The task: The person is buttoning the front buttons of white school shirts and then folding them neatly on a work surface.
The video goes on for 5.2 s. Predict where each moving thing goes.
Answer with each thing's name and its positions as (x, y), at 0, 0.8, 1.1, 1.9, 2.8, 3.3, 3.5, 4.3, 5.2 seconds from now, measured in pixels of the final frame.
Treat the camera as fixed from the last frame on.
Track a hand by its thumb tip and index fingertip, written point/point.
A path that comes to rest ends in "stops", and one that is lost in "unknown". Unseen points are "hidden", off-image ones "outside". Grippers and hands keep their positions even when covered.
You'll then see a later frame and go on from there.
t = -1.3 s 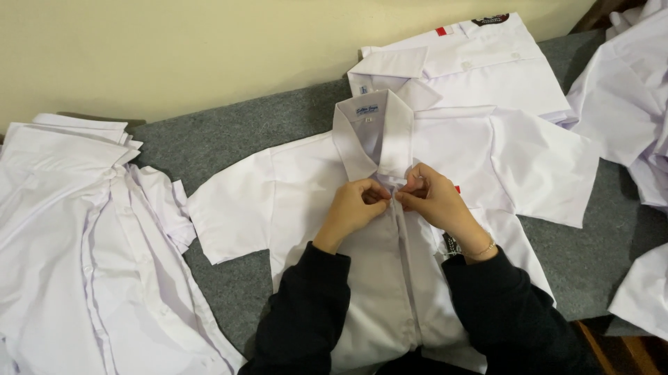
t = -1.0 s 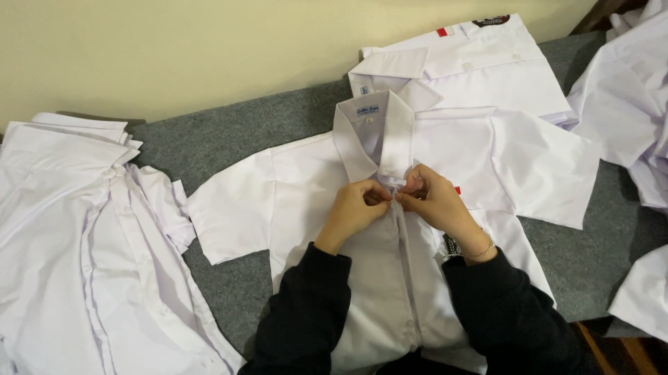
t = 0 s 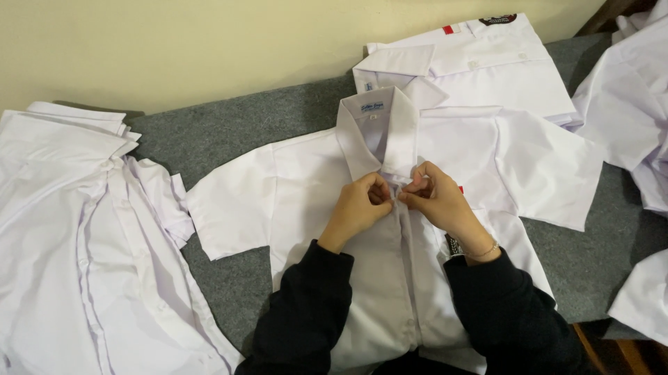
left hand: (393, 207)/(387, 197) (393, 205)/(390, 194) (391, 206)/(390, 199) (392, 210)/(394, 202) (392, 208)/(393, 199) (391, 206)/(392, 198) (392, 205)/(393, 197) (393, 199)/(391, 195) (393, 192)/(388, 192)
right hand: (399, 198)/(412, 186) (399, 198)/(415, 184) (393, 209)/(409, 189) (399, 208)/(412, 189) (400, 204)/(415, 185) (402, 202)/(418, 184) (400, 203)/(417, 184) (392, 211)/(405, 178) (392, 212)/(406, 179)

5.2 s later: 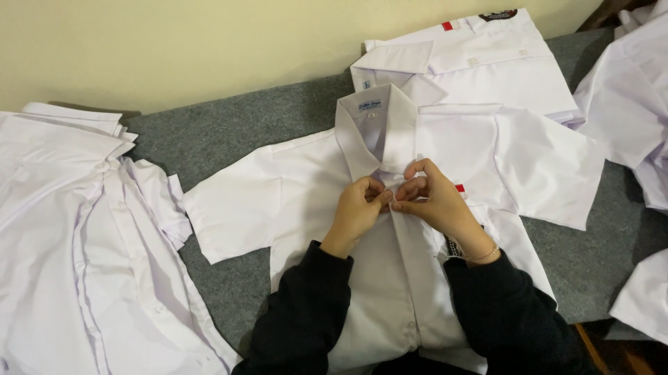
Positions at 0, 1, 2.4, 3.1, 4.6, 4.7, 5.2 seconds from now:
left hand: (392, 192)/(386, 191) (390, 193)/(386, 194) (405, 206)/(397, 191) (395, 207)/(390, 188) stops
right hand: (390, 211)/(404, 179) (393, 213)/(401, 189) (396, 201)/(397, 195) (396, 198)/(396, 194) (399, 193)/(399, 198) stops

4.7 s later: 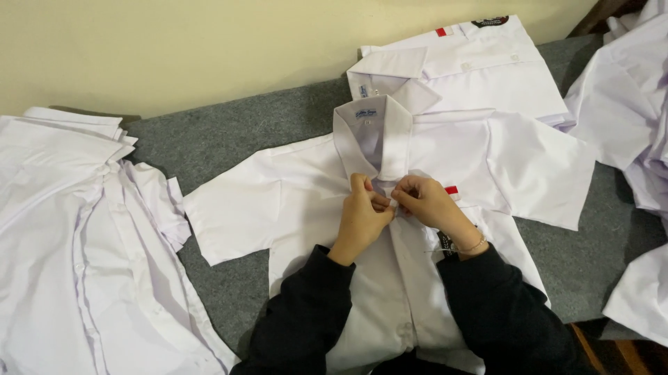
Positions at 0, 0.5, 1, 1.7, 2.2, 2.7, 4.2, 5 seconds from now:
left hand: (390, 209)/(372, 191) (392, 209)/(374, 190) (393, 206)/(371, 186) (400, 206)/(386, 205) (392, 209)/(388, 206) (389, 207)/(385, 207) (390, 207)/(390, 208) (393, 205)/(390, 204)

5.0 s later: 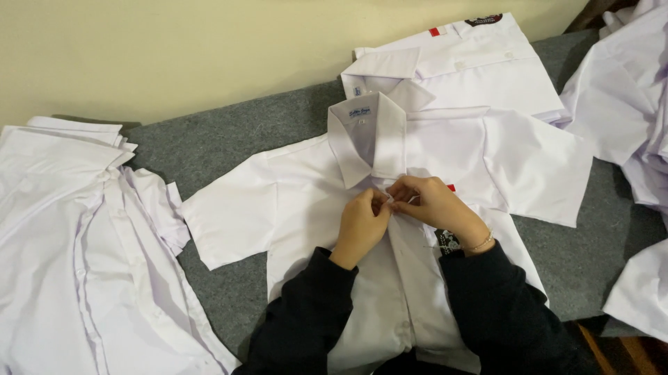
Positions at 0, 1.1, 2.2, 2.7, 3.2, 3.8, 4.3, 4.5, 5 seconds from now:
left hand: (389, 206)/(386, 204) (385, 197)/(380, 199) (384, 194)/(380, 196) (382, 204)/(390, 187) (386, 193)/(382, 193) (384, 192)/(380, 199) (385, 193)/(379, 199) (385, 192)/(381, 199) (387, 198)/(382, 200)

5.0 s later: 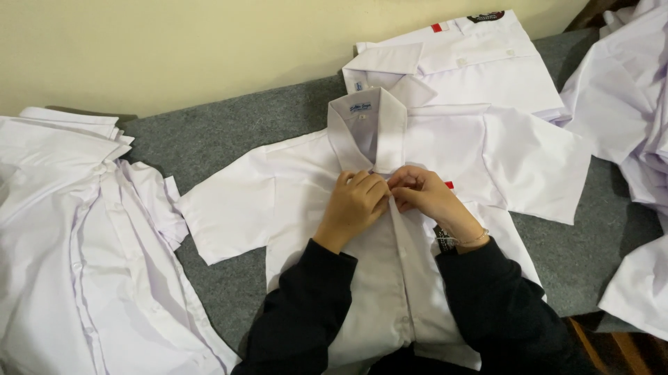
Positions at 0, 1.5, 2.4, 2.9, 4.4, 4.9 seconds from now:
white short-sleeved school shirt: (392, 221) (392, 221) (392, 221) (391, 220) (385, 241) (389, 243)
left hand: (388, 194)/(383, 196) (388, 199)/(379, 200) (386, 197)/(382, 198) (382, 199)/(378, 198) (362, 177)/(358, 162) (360, 172)/(360, 162)
right hand: (390, 192)/(387, 185) (386, 198)/(398, 193) (389, 198)/(394, 189) (390, 199)/(392, 190) (406, 336)/(404, 313) (392, 365)/outside

